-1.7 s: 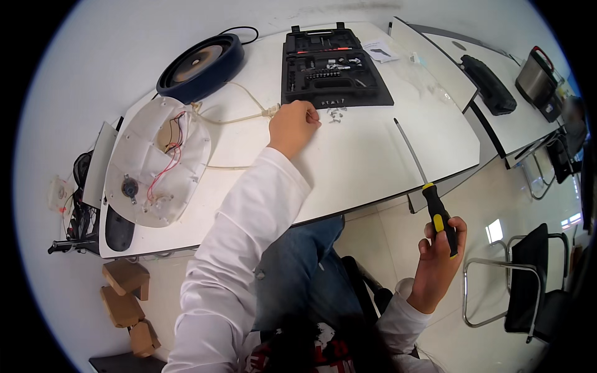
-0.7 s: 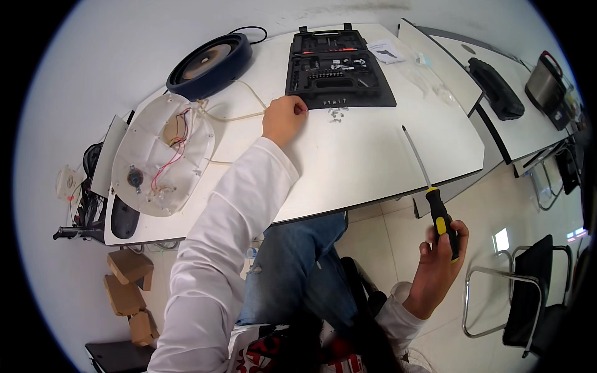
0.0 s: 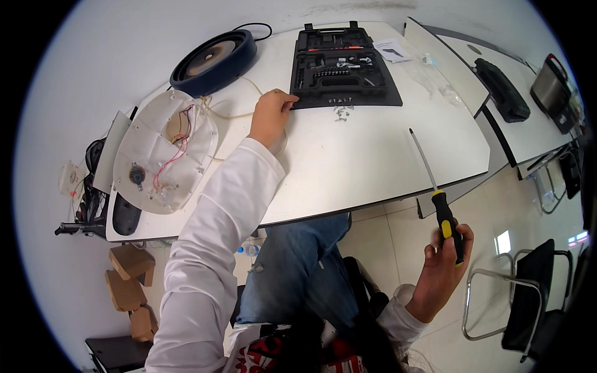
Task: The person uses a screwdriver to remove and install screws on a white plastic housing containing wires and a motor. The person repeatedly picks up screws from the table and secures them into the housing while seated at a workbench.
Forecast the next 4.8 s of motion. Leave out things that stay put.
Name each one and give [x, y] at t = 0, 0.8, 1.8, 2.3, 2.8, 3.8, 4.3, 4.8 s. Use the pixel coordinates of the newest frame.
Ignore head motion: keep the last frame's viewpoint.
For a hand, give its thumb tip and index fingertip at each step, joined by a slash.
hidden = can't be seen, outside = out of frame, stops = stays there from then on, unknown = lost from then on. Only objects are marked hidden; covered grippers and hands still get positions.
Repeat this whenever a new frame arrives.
black and yellow screwdriver: [438, 197] [437, 197] [441, 197] [448, 198] [447, 196] [233, 218] [213, 214] [195, 227]
left hand: [289, 102]/[295, 97] [293, 103]/[293, 101] [293, 107]/[297, 106] [292, 107]/[297, 105] [282, 107]/[287, 91] [153, 194]/[151, 182] [152, 191]/[154, 184] [150, 192]/[154, 186]
right hand: [450, 238]/[459, 226] [449, 238]/[459, 225] [452, 236]/[462, 225] [459, 236]/[467, 227] [460, 235]/[468, 225] [258, 254]/[280, 226] [232, 247]/[254, 222] [210, 278]/[224, 256]

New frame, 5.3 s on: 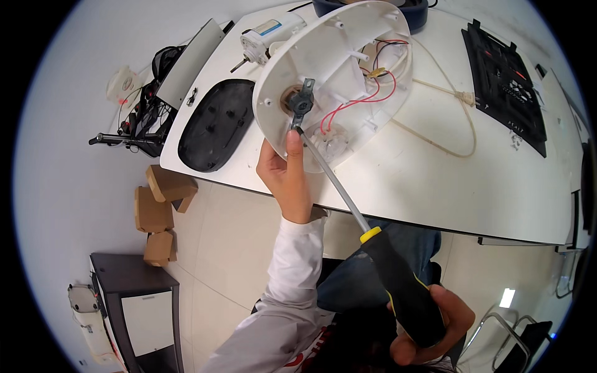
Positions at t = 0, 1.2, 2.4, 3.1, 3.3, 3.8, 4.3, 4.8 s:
black and yellow screwdriver: [370, 235] [378, 235] [383, 234] [392, 228] [390, 226] [387, 223] [383, 217] [383, 217]
left hand: [289, 131]/[293, 124] [296, 131]/[300, 127] [304, 129]/[304, 123] [304, 131]/[305, 127] [305, 131]/[307, 130] [304, 129]/[307, 125] [305, 141]/[292, 122] [381, 270]/[416, 238]
right hand: [388, 354]/[437, 286] [383, 325]/[430, 286] [377, 322]/[426, 291] [402, 301]/[419, 290] [403, 300]/[417, 285] [404, 307]/[440, 255] [419, 286]/[394, 281] [414, 284]/[398, 279]

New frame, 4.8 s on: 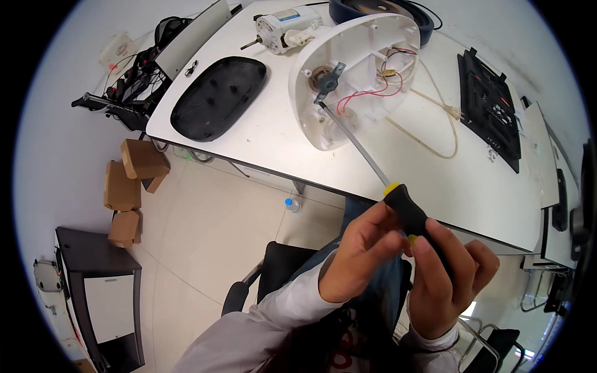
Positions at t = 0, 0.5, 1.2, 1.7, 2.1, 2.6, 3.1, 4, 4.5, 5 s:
left hand: [396, 230]/[414, 214] [410, 230]/[420, 198] [403, 216]/[414, 186] [393, 211]/[396, 180] [387, 200]/[400, 167] [373, 185]/[403, 161] [370, 194]/[385, 160] [313, 103]/[328, 89] [315, 98]/[327, 87] [317, 101]/[329, 92]
right hand: [414, 254]/[408, 241] [409, 270]/[450, 236] [413, 260]/[437, 240] [423, 278]/[446, 233] [405, 271]/[410, 259] [407, 270]/[414, 261] [402, 276]/[450, 236] [405, 269]/[410, 257] [394, 269]/[399, 266] [394, 269]/[403, 256]

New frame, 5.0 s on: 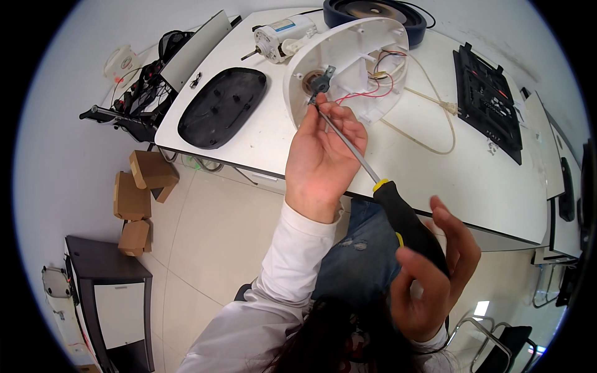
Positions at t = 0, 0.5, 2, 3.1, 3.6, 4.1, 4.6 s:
black and yellow screwdriver: [381, 186] [381, 184] [487, 224] [504, 225] [506, 227] [504, 228] [521, 236]
left hand: [310, 105]/[320, 96] [311, 107]/[317, 89] [418, 83]/[420, 76] [449, 109]/[451, 106] [452, 111]/[456, 109] [458, 114]/[456, 110] [460, 123]/[459, 112]
right hand: [390, 260]/[394, 245] [404, 259]/[435, 228] [517, 270]/[524, 251] [521, 261]/[528, 255] [521, 263]/[529, 257] [522, 266]/[528, 257] [535, 275]/[538, 265]

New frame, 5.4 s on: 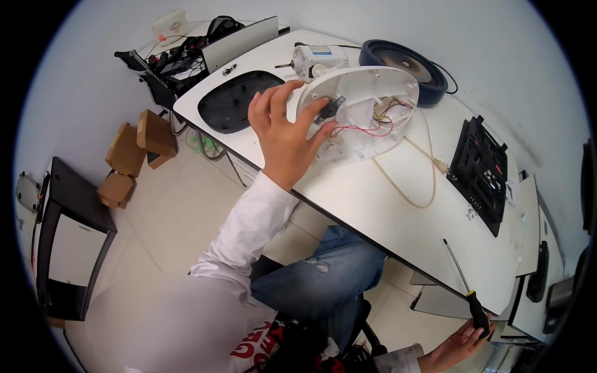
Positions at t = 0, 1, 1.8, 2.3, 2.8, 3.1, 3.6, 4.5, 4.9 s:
black and yellow screwdriver: [471, 295] [464, 290] [444, 307] [359, 180] [349, 171] [347, 175] [348, 179] [352, 181] [359, 175]
small metal bracket: [329, 109] [334, 109] [333, 110] [333, 109] [330, 114] [332, 117] [337, 122] [329, 134] [332, 143]
left hand: [327, 124]/[323, 105] [328, 122]/[328, 108] [316, 115]/[286, 83] [328, 110]/[325, 98] [326, 113]/[324, 103] [326, 114]/[324, 102] [325, 113]/[324, 103] [322, 106]/[321, 102] [326, 107]/[322, 97]
right hand: [482, 329]/[484, 326] [481, 324]/[489, 312] [500, 296]/[503, 282] [347, 121]/[357, 106] [344, 111]/[348, 111] [346, 115]/[349, 113] [355, 117]/[354, 117] [341, 121]/[342, 117] [338, 129]/[343, 125]

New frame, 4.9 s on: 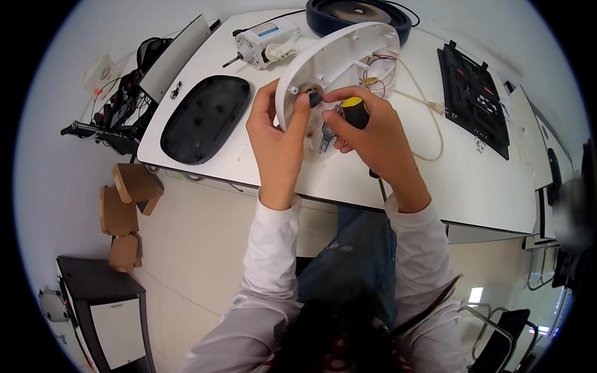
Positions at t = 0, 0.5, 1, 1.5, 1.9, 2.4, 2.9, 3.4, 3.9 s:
black and yellow screwdriver: [369, 159] [458, 214] [437, 249] [457, 266] [467, 262] [476, 247] [377, 259] [387, 229] [384, 218]
white plastic fan housing with wires and motor: [338, 84] [334, 89] [334, 89] [334, 89] [334, 89] [334, 89] [334, 89] [331, 90] [328, 93]
small metal bracket: [327, 133] [447, 169] [432, 214] [425, 133] [419, 127] stops
left hand: [304, 95]/[294, 83] [302, 174]/[262, 150] [419, 222]/[433, 205] [420, 140]/[418, 130] [421, 146]/[418, 128] [382, 214]/[382, 190] [339, 206]/[365, 200] [328, 146]/[281, 110] [322, 139]/[296, 120]
right hand: [327, 115]/[330, 107] [457, 159]/[460, 165] [442, 204]/[442, 209] [488, 245]/[489, 224] [489, 254]/[491, 244] [511, 286]/[514, 259] [381, 289]/[388, 258] [396, 260]/[408, 238] [390, 250]/[403, 225]

